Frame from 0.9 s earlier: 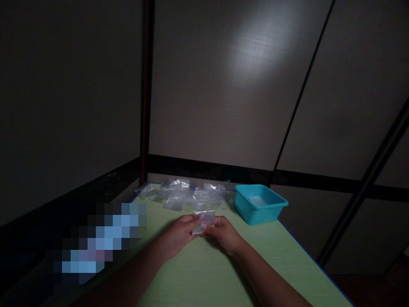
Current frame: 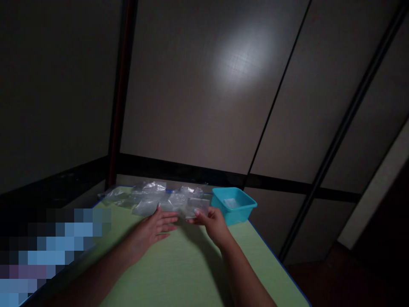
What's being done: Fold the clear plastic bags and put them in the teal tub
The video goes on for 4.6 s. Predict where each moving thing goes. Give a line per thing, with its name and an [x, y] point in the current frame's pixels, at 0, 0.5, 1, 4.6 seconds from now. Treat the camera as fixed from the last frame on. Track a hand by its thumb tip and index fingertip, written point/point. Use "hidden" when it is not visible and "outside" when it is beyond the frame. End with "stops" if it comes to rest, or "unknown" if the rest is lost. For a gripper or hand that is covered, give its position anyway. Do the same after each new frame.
small folded clear plastic bag: [197, 209] [225, 205] [235, 200] [183, 186]
teal plastic tub: [233, 205] [234, 204] [220, 216] [218, 214]
left hand: [163, 206]/[176, 213] [161, 205]/[175, 219] [160, 203]/[172, 217] [168, 214]/[168, 218]
right hand: [196, 212]/[192, 213] [222, 208]/[223, 211] [228, 207]/[228, 215] [221, 232]/[220, 225]

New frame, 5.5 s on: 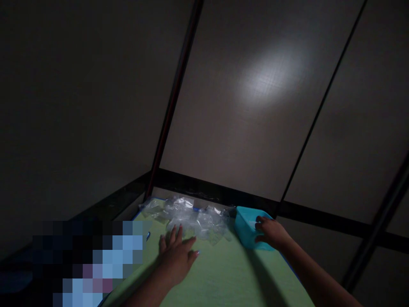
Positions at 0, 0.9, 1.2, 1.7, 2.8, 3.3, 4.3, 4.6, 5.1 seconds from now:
teal plastic tub: [254, 229] [264, 231] stops
clear plastic bag with handles: [214, 223] [213, 221] [212, 219] [233, 239] [212, 273] [213, 259] [209, 261] [205, 265] [205, 271]
left hand: [196, 253]/[196, 239] [197, 248]/[193, 236] [196, 239]/[194, 226] [196, 229]/[201, 229] [197, 244]/[197, 242] [202, 246]/[199, 234] [198, 242]/[196, 235] [188, 237]/[187, 228] [191, 231]/[191, 223]
right hand: [257, 236]/[257, 229] [207, 232]/[206, 218] [229, 213]/[225, 201] [271, 218]/[247, 212] [232, 244]/[230, 235] [233, 248]/[232, 228] [233, 244]/[231, 239] [231, 248]/[229, 249] [230, 246]/[230, 254]

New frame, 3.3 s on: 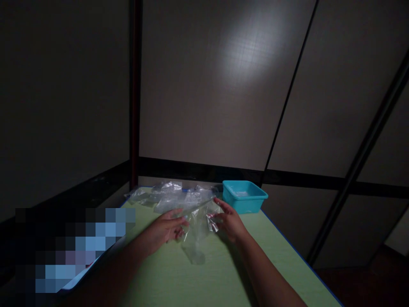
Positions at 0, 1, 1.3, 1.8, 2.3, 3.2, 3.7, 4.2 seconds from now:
clear plastic bag with handles: [197, 227] [196, 229] [193, 234] [191, 238] [190, 235] [187, 251] [187, 248] [188, 247]
left hand: [185, 218]/[184, 210] [181, 216]/[181, 211] [173, 213]/[172, 206] [173, 207]/[174, 200] [178, 210]/[181, 208] [186, 250]/[191, 225] [188, 246]/[191, 221] [187, 257]/[191, 228]
right hand: [215, 215]/[215, 198] [218, 212]/[217, 209] [217, 216]/[216, 217] [215, 214]/[217, 221] [213, 209]/[212, 203] [200, 232]/[194, 221] [203, 220]/[203, 225] [209, 211]/[204, 225]

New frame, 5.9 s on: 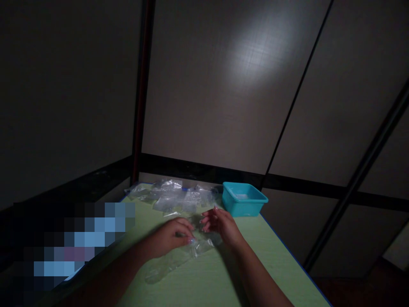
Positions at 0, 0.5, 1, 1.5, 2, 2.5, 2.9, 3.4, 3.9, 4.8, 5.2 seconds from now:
clear plastic bag with handles: [189, 246] [187, 249] [188, 249] [185, 249] [181, 252] [179, 254] [184, 250] [186, 253] stops
left hand: [193, 241]/[196, 241] [196, 247]/[201, 246] [183, 213]/[183, 207] [174, 203]/[177, 204] [163, 199]/[170, 198] [165, 200]/[173, 200] [175, 204]/[179, 202] [201, 259]/[201, 222] [195, 245]/[194, 222] [194, 253]/[198, 227] [174, 222]/[169, 217]
right hand: [215, 206]/[203, 215] [206, 216]/[204, 236] [207, 218]/[208, 225] [199, 239]/[196, 220] [201, 258]/[195, 225] [206, 274]/[192, 237] [201, 241]/[203, 214] [185, 249]/[185, 221] [196, 228]/[198, 214] stops

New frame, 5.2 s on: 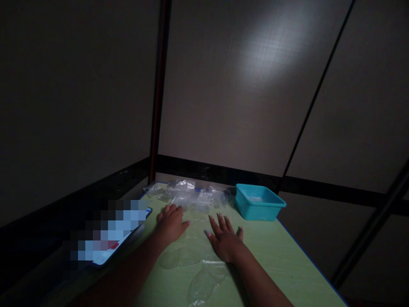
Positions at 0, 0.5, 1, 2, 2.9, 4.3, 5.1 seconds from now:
clear plastic bag with handles: [197, 248] [197, 248] [199, 247] [201, 248] [199, 247] [202, 249] [206, 251]
left hand: [188, 221]/[184, 216] [186, 224]/[189, 216] [192, 217]/[190, 217] [192, 206]/[192, 206] [185, 217]/[188, 205] [179, 223]/[189, 223] [206, 246]/[211, 223]

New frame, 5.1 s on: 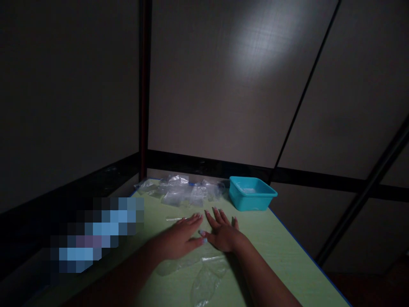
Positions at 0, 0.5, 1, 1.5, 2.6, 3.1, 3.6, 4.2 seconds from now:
left hand: [200, 239]/[204, 216] [196, 236]/[191, 214] [200, 249]/[201, 219] [193, 246]/[199, 221] [186, 209]/[187, 203] [188, 225]/[188, 206] [190, 225]/[190, 208] [191, 220]/[192, 211]

